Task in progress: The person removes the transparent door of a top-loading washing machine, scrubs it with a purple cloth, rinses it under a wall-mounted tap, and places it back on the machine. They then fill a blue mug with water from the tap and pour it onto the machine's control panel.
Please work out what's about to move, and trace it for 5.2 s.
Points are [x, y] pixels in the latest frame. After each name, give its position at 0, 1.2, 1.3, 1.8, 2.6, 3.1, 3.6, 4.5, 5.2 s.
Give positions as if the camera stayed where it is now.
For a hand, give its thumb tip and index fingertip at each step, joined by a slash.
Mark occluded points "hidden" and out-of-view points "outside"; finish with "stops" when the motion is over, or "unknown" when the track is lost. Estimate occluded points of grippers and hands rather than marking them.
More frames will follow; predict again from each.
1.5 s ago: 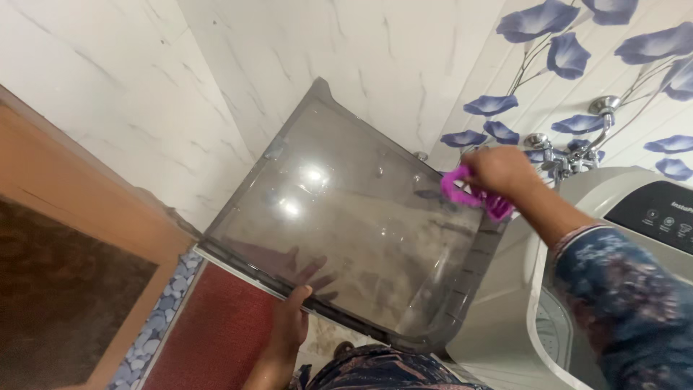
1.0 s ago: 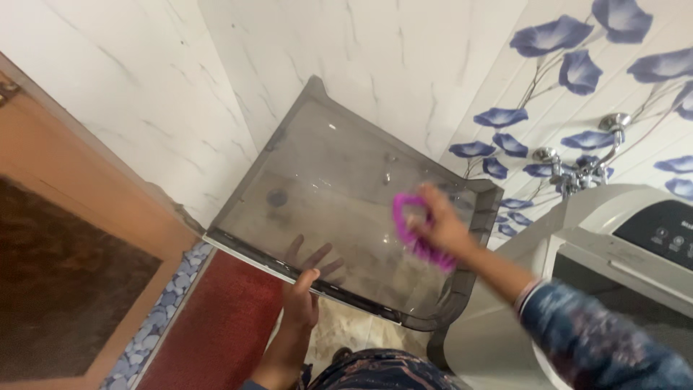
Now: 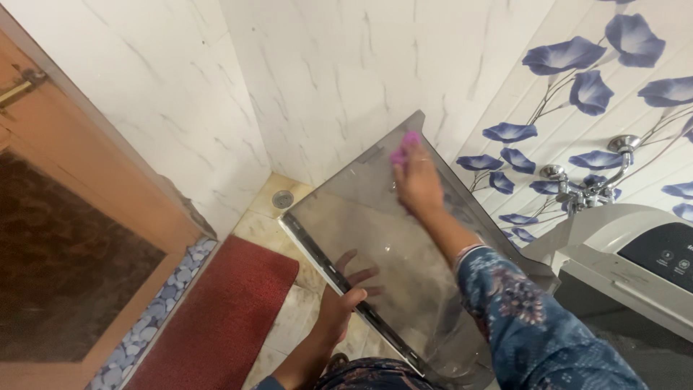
transparent gray washing machine lid: [409, 255] [403, 227] [395, 232] [367, 217] [360, 242] [368, 262] [357, 259] [342, 222] [395, 230]
purple cloth: [407, 152] [377, 220] [406, 196] [480, 132] [376, 188] [369, 232] [425, 219] [359, 207] [402, 144]
left hand: [361, 295]/[353, 254] [360, 279]/[350, 237] [361, 283]/[350, 238] [308, 252]/[304, 224] [302, 275]/[303, 253] [321, 276]/[313, 259] [301, 286]/[296, 264] [297, 264]/[285, 243] [334, 275]/[326, 245]
right hand: [393, 164]/[400, 145] [396, 234]/[377, 226] [416, 191]/[405, 185] [499, 104]/[494, 116] [381, 202]/[361, 174] [351, 250]/[332, 209] [461, 176]/[448, 172] [371, 153]/[361, 157] [387, 175]/[393, 148]

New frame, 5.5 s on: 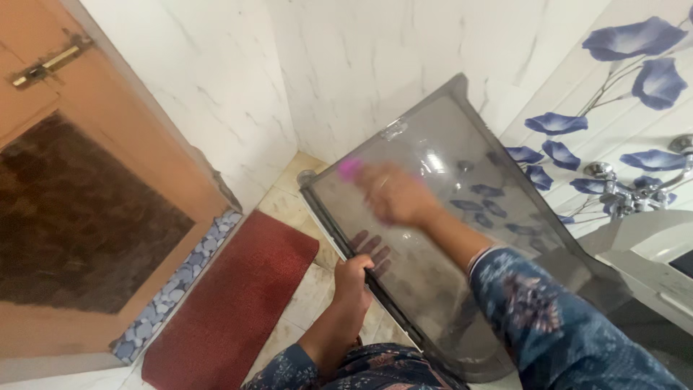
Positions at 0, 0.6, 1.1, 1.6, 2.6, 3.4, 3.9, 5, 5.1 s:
transparent gray washing machine lid: [449, 227] [436, 224] [392, 203] [356, 163] [366, 174] [400, 208] [359, 196] [368, 172] [381, 175]
purple cloth: [352, 170] [388, 148] [438, 173] [415, 240] [418, 262] [488, 128] [472, 243] [498, 211] [510, 200]
left hand: [371, 265]/[367, 236] [369, 261]/[363, 229] [341, 253]/[335, 223] [321, 234]/[303, 204] [314, 241]/[301, 210] [334, 249]/[333, 216] [303, 240]/[296, 221] [325, 242]/[333, 240] [333, 253]/[340, 256]
right hand: [375, 201]/[359, 178] [382, 178]/[376, 152] [432, 173]/[443, 144] [399, 255]/[417, 232] [418, 262]/[421, 247] [498, 113]/[512, 98] [468, 230]/[478, 228] [502, 202]/[513, 200] [512, 189]/[524, 187]

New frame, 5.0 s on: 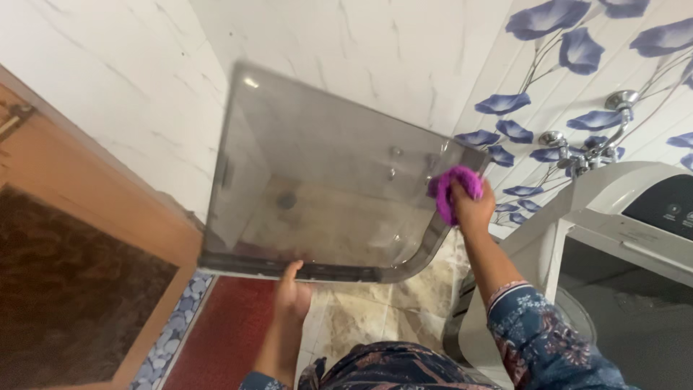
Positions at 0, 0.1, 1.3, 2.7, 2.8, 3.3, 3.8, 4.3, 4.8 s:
transparent gray washing machine lid: [325, 184] [336, 184] [363, 257] [362, 236] [347, 220] [368, 247] [337, 222] [330, 208] [312, 203]
purple cloth: [455, 193] [460, 180] [403, 210] [444, 232] [446, 240] [444, 205] [451, 234] [461, 227] [470, 248]
left hand: [300, 261]/[308, 256] [309, 270]/[318, 271] [324, 230]/[318, 221] [278, 237]/[272, 224] [258, 237]/[251, 227] [291, 245]/[289, 235] [250, 245]/[240, 232] [245, 242]/[237, 234] [233, 246]/[221, 238]
right hand: [456, 183]/[466, 179] [459, 170]/[470, 165] [411, 197]/[396, 183] [443, 215]/[454, 220] [454, 226]/[460, 228] [439, 183]/[450, 181] [449, 224]/[454, 216] [460, 219]/[465, 216] [476, 243]/[492, 225]

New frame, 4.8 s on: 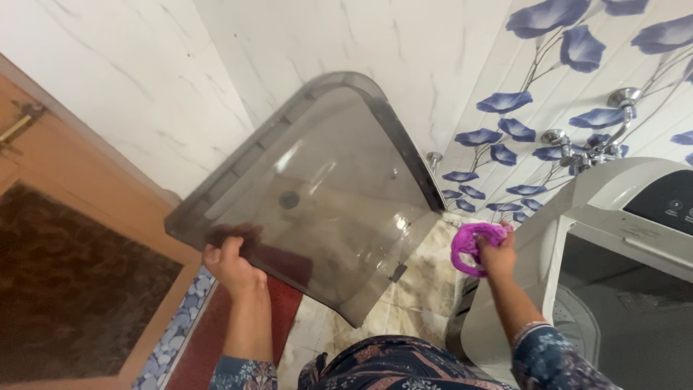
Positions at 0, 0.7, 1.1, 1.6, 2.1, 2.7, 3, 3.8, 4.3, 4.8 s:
transparent gray washing machine lid: [316, 197] [340, 191] [329, 183] [330, 180] [336, 187] [347, 193] [336, 177] [336, 192] [338, 207] [355, 214]
purple cloth: [474, 246] [430, 239] [404, 260] [429, 222] [374, 276] [316, 266] [374, 288] [343, 269] [337, 262] [421, 219]
left hand: [238, 237]/[226, 229] [262, 229]/[252, 217] [259, 227]/[246, 215] [258, 228]/[245, 217] [263, 228]/[246, 215] [271, 216]/[267, 218] [258, 218]/[254, 216] [292, 225]/[266, 220] [303, 228]/[282, 226] [272, 230]/[258, 231]
right hand: [480, 241]/[496, 223] [436, 243]/[427, 239] [392, 278]/[392, 272] [413, 236]/[413, 229] [376, 279]/[375, 266] [326, 273]/[315, 256] [381, 292]/[372, 288] [347, 279]/[344, 257] [342, 271]/[337, 249] [417, 215]/[418, 192]

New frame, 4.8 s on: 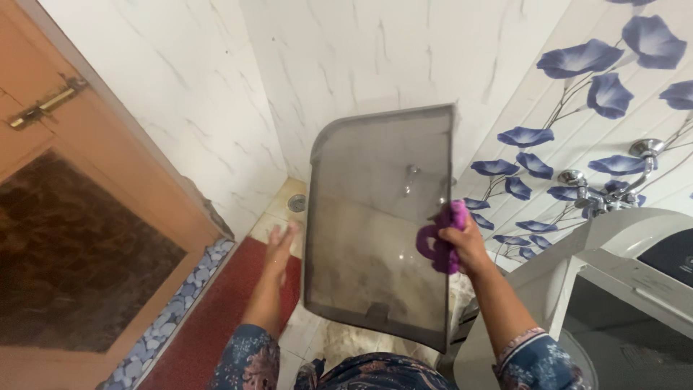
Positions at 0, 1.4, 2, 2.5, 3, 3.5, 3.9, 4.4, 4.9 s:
transparent gray washing machine lid: [379, 222] [410, 215] [374, 188] [406, 224] [401, 233] [412, 235] [413, 231] [367, 183] [370, 186]
purple cloth: [444, 236] [420, 172] [383, 257] [398, 167] [515, 140] [407, 200] [530, 145] [467, 247] [495, 196]
left hand: [294, 226]/[277, 225] [375, 238]/[384, 232] [334, 213]/[350, 209] [361, 269]/[370, 257] [334, 289]/[346, 274] [355, 277]/[366, 263] [343, 280]/[356, 267] [309, 237]/[320, 223] [317, 217]/[332, 210]
right hand: [442, 232]/[444, 210] [416, 168]/[414, 148] [372, 297]/[353, 284] [375, 202]/[366, 181] [504, 137]/[506, 129] [365, 234]/[360, 206] [524, 134]/[529, 128] [471, 216]/[458, 216] [497, 179]/[501, 174]

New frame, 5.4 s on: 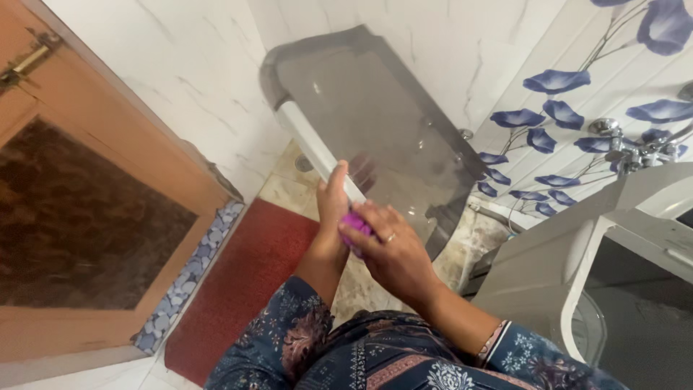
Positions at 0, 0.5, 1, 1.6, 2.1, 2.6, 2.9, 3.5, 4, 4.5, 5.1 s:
transparent gray washing machine lid: [381, 141] [386, 163] [402, 173] [399, 148] [383, 148] [415, 135] [410, 123] [434, 170] [407, 185] [416, 206] [391, 211]
purple cloth: [356, 231] [357, 221] [535, 189] [498, 208] [488, 185] [465, 139] [383, 266] [392, 198] [371, 213] [531, 123] [457, 121]
left hand: [340, 160]/[348, 165] [340, 173]/[354, 172] [325, 180]/[342, 171] [320, 169]/[339, 156] [316, 180]/[334, 170] [342, 188]/[360, 183] [350, 178]/[367, 177] [413, 219]/[404, 184] [390, 227]/[386, 204] [356, 269]/[358, 253] [350, 256]/[351, 237]
right hand: [357, 247]/[349, 227] [365, 237]/[347, 215] [541, 181]/[548, 173] [502, 198]/[510, 189] [479, 177]/[481, 168] [467, 143]/[475, 117] [371, 275]/[353, 266] [386, 202]/[359, 185] [372, 212]/[349, 195] [536, 103]/[539, 91] [454, 122]/[454, 107]

